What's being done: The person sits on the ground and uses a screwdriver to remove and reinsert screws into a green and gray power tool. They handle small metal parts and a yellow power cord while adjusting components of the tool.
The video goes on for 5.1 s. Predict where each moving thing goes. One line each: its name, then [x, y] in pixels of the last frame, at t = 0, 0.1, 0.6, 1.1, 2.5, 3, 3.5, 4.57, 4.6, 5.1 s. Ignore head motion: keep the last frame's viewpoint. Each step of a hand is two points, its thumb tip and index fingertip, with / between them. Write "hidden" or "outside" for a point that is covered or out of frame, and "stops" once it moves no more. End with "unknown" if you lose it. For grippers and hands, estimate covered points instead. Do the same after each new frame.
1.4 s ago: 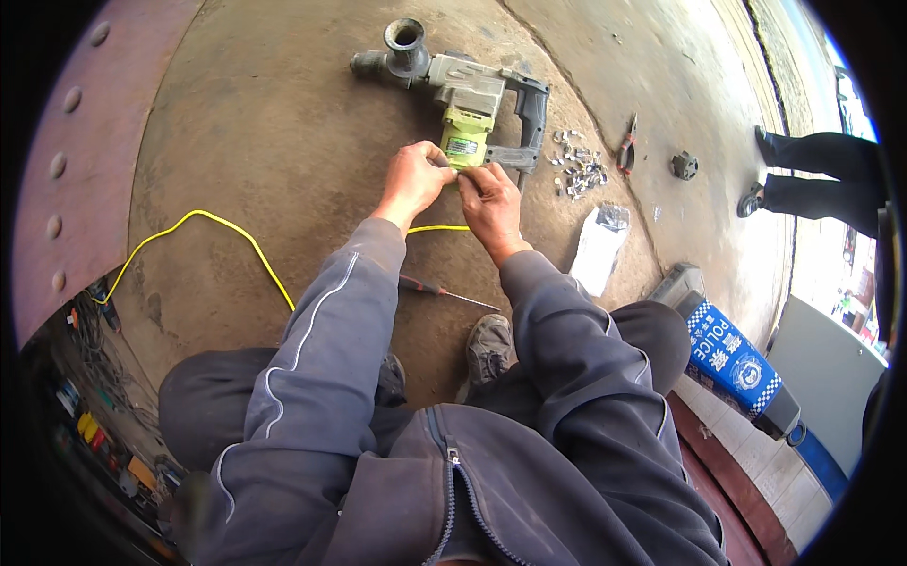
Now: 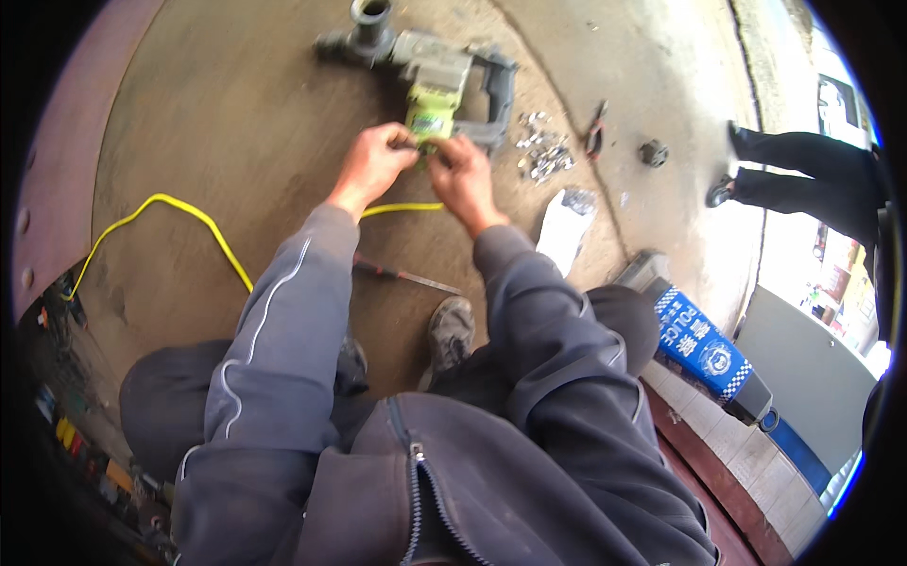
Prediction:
right hand: [432, 156]/[428, 140] [435, 162]/[425, 149] [433, 158]/[437, 147] [428, 162]/[434, 152] [433, 156]/[432, 161] [432, 156]/[435, 155] stops

